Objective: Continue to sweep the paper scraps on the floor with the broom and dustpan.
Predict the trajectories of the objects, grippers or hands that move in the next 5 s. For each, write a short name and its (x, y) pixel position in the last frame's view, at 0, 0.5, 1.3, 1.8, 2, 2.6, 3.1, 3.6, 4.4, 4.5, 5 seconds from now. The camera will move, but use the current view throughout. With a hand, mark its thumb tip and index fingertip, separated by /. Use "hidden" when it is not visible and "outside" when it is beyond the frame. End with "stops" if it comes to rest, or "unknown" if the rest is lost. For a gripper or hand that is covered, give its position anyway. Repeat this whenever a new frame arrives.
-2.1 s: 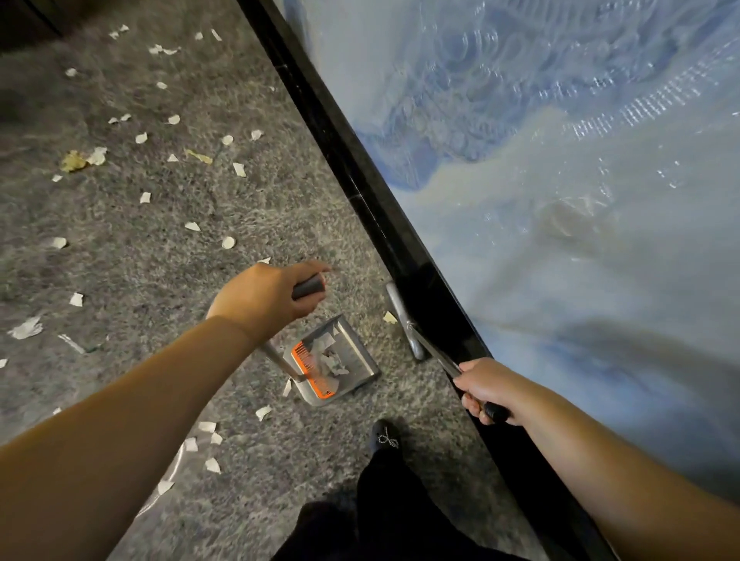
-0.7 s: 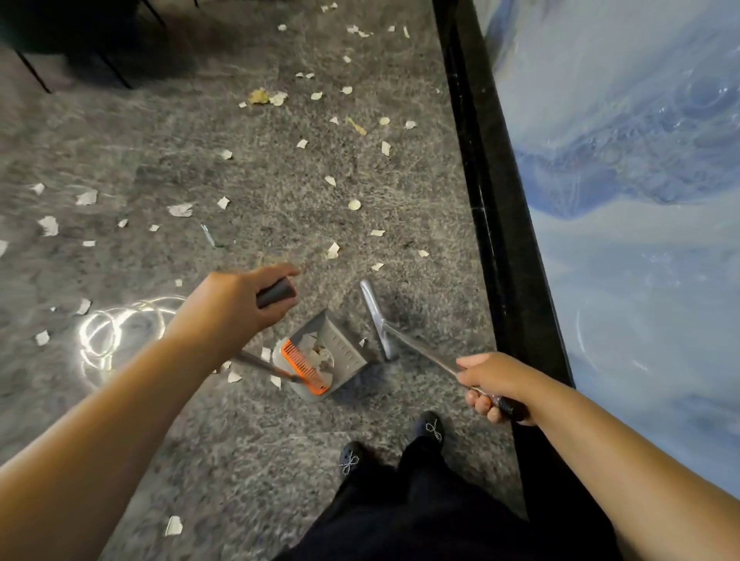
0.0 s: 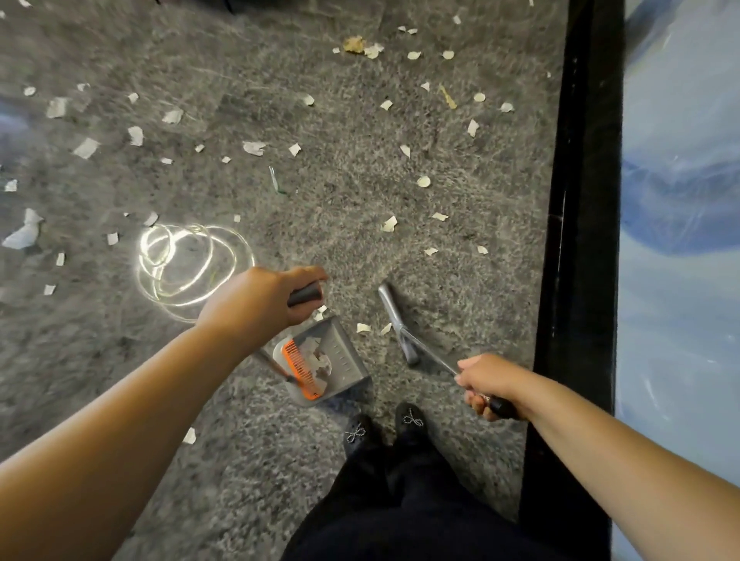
grey broom with metal handle: (416, 342) (363, 372) (347, 334) (300, 340) (274, 360) (192, 435) (170, 381) (169, 274) (132, 340) (113, 354) (110, 372)
grey dustpan with orange comb: (318, 363) (306, 366) (237, 413) (160, 418) (142, 418) (114, 442) (52, 455) (42, 381) (28, 366) (25, 378) (12, 452)
printed paper slip: hidden hidden (238, 297) (238, 297) (238, 297) (238, 297) (238, 297) (238, 297) (210, 368) hidden hidden
left hand: (319, 300)/(323, 270) (313, 304)/(317, 271) (173, 383)/(165, 341) (109, 368)/(98, 333) (99, 356)/(90, 323) (61, 382)/(55, 347) outside outside outside outside outside
right hand: (462, 382)/(455, 372) (424, 394)/(414, 378) (397, 351)/(385, 339) (339, 356)/(329, 359) (314, 380)/(313, 376) (256, 432)/(252, 430) (232, 375)/(226, 361) (212, 272)/(210, 269) (176, 326)/(173, 339) (169, 338)/(147, 350) (172, 357)/(150, 362)

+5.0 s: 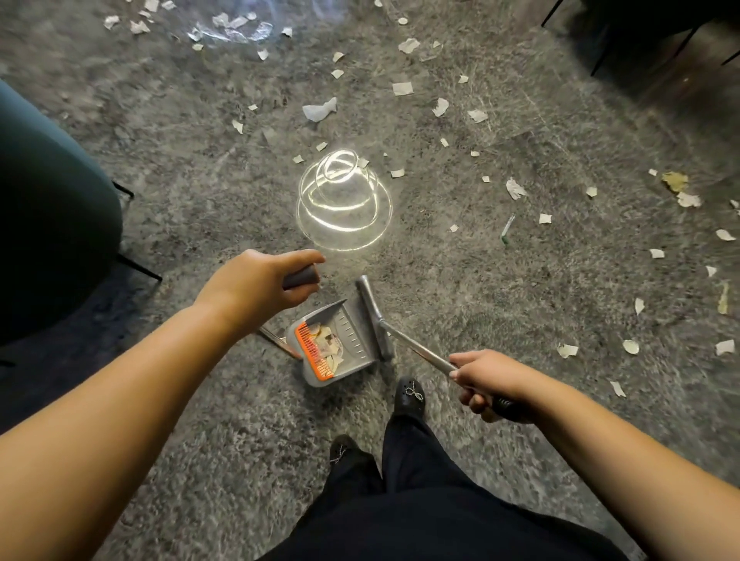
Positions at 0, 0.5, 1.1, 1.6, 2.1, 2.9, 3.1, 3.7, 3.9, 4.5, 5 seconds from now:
grey broom with metal handle: (402, 337) (411, 330) (372, 335) (306, 336) (276, 366) (305, 372) (375, 344) (656, 374) (731, 403) outside outside
grey dustpan with orange comb: (330, 345) (328, 342) (319, 344) (217, 403) (167, 439) (222, 398) (300, 362) (608, 335) (682, 343) outside outside
left hand: (313, 286)/(319, 252) (323, 296)/(330, 266) (296, 308)/(298, 274) (167, 350)/(166, 312) (122, 362)/(117, 329) (184, 339)/(185, 300) (264, 305)/(269, 265) (606, 274)/(625, 242) (694, 288)/(715, 264) outside outside
right hand: (454, 375)/(440, 364) (451, 367)/(438, 371) (427, 364)/(412, 355) (365, 356)/(350, 355) (322, 373)/(319, 371) (372, 396)/(352, 385) (439, 381)/(421, 377) (714, 439)/(692, 413) outside outside outside

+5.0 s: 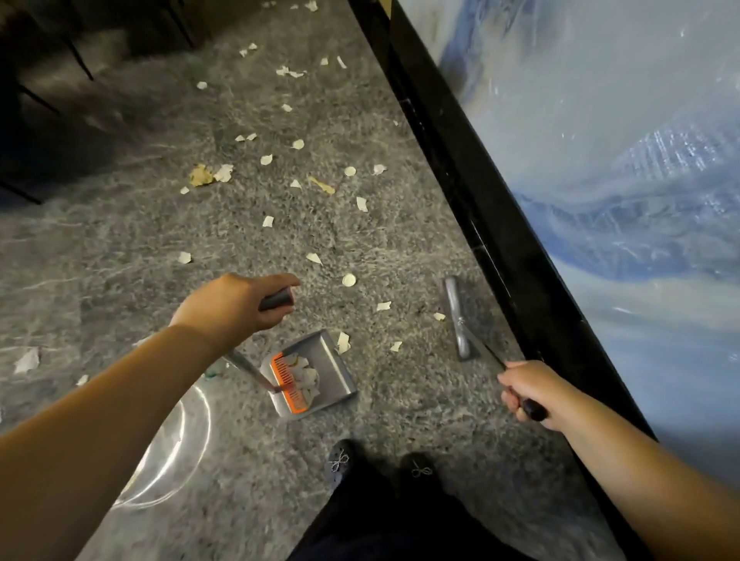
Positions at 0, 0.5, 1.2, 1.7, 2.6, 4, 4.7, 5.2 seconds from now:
grey broom with metal handle: (473, 339) (417, 345) (319, 387) (339, 369) (348, 228) (279, 178) (356, 97) (373, 67)
grey dustpan with orange comb: (308, 376) (284, 368) (261, 377) (257, 380) (244, 227) (187, 158) (251, 67) (265, 45)
round white paper scrap: (348, 280) (348, 280) (348, 280) (348, 280) (348, 280) (194, 165) hidden hidden
pointed white paper scrap: (313, 258) (313, 258) (313, 258) (313, 258) (313, 258) (191, 135) hidden hidden
left hand: (288, 309)/(294, 279) (275, 310)/(282, 278) (257, 315)/(263, 284) (237, 319)/(240, 285) (217, 165)/(216, 141) (166, 118)/(166, 94) (243, 27)/(245, 10) (249, 11)/outside
right hand: (503, 378)/(497, 374) (450, 380)/(448, 367) (368, 416)/(362, 399) (387, 396)/(385, 378) (380, 241)/(380, 236) (306, 196)/(315, 194) (377, 106)/(377, 109) (388, 77)/(389, 87)

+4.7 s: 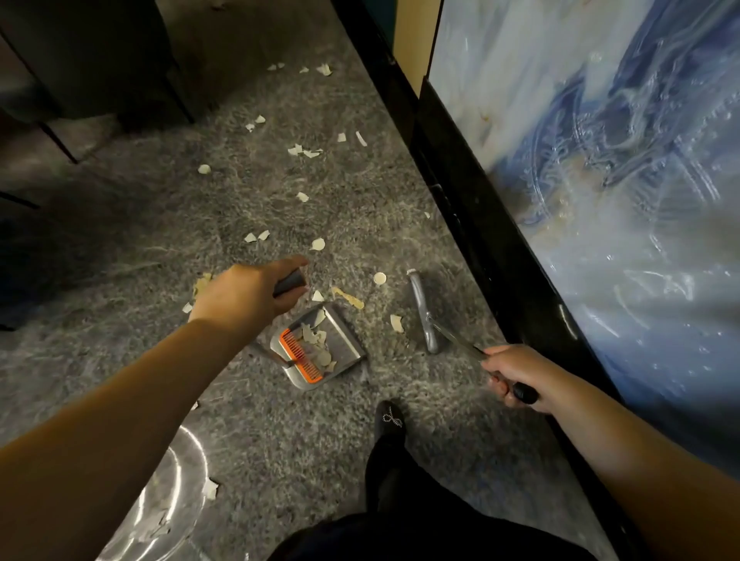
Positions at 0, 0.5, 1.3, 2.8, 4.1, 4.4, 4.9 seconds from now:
grey broom with metal handle: (446, 332) (456, 262) (366, 302) (291, 347) (309, 203) (290, 206) (248, 262)
grey dustpan with orange comb: (316, 347) (328, 289) (300, 287) (213, 349) (176, 258) (176, 246) (168, 255)
tan paper strip: (348, 298) (348, 298) (329, 314) hidden hidden hidden hidden
round white paper scrap: (379, 279) (379, 279) (333, 305) hidden hidden hidden hidden
rounded white paper scrap: (282, 265) (282, 265) (282, 265) (282, 265) (282, 265) (282, 265) (214, 247)
left hand: (303, 290)/(303, 256) (303, 236)/(305, 208) (286, 241)/(289, 214) (195, 297)/(197, 263) (137, 208)/(131, 184) stops
right hand: (486, 365)/(478, 352) (483, 290)/(479, 293) (401, 325)/(397, 314) (336, 368)/(333, 356) (336, 206)/(337, 213) (322, 208)/(319, 210) (292, 250)/(285, 253)

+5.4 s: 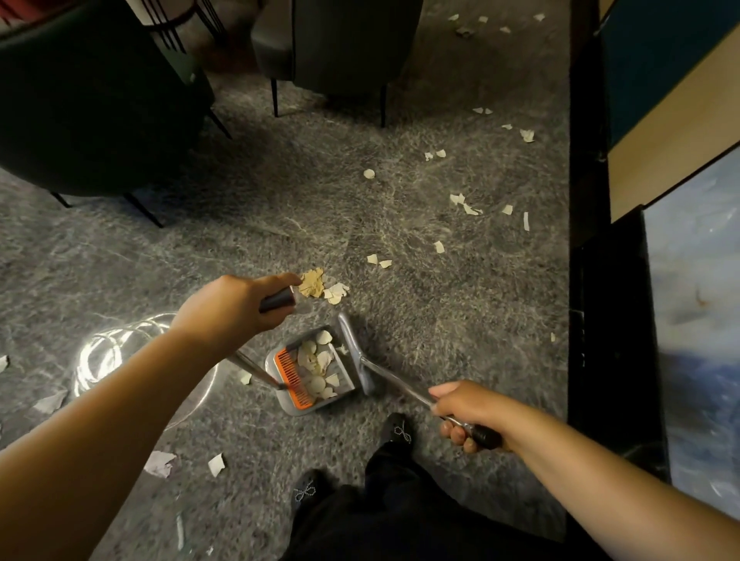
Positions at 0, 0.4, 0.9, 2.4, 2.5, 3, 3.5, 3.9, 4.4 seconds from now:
grey broom with metal handle: (385, 374) (369, 381) (315, 421) (642, 352) (667, 348) (723, 348) (652, 335) (650, 328) (578, 292)
grey dustpan with orange comb: (309, 371) (251, 408) (205, 419) (603, 308) (628, 301) (664, 283) (657, 275) (645, 274) (542, 263)
left hand: (292, 305)/(298, 270) (243, 327)/(258, 290) (216, 338)/(231, 304) (614, 268)/(632, 243) (643, 264)/(659, 241) (677, 253)/(692, 233) (672, 239)/(688, 220) (665, 239)/(680, 220) (540, 212)/(551, 184)
right hand: (436, 406)/(426, 385) (414, 425)/(411, 399) (352, 462)/(353, 437) (691, 402)/(674, 387) (717, 397)/(700, 384) outside (713, 383)/(689, 372) (705, 371)/(680, 365) (631, 344)/(613, 322)

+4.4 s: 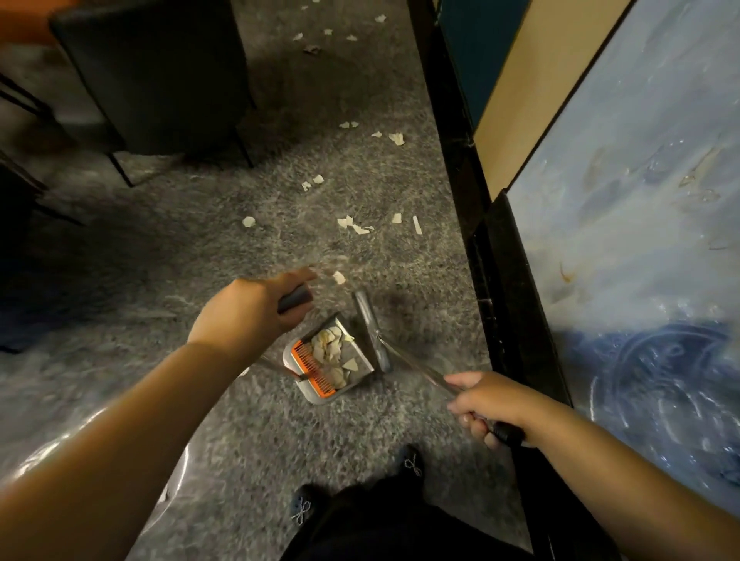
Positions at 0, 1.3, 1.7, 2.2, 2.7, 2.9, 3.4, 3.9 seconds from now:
grey broom with metal handle: (401, 354) (157, 330) (114, 366) (58, 411) (111, 339) (160, 301) (231, 259) (155, 283)
grey dustpan with orange comb: (327, 361) outside outside outside outside (23, 332) (90, 264) (70, 259)
crumpled yellow paper: (204, 364) (204, 364) (184, 394) (151, 432) (185, 374) (205, 348) (218, 328) (208, 336)
crumpled white paper: (236, 364) (236, 364) (215, 395) hidden hidden hidden hidden hidden
left hand: (310, 305)/(314, 269) outside outside outside outside outside (86, 206)/(92, 184) (71, 209)/(79, 187)
right hand: (453, 405)/(444, 372) (196, 338)/(197, 343) (158, 365)/(155, 358) (110, 403)/(122, 389) (153, 357)/(165, 341) (193, 322)/(206, 306) (253, 276)/(260, 269) (194, 302)/(198, 294)

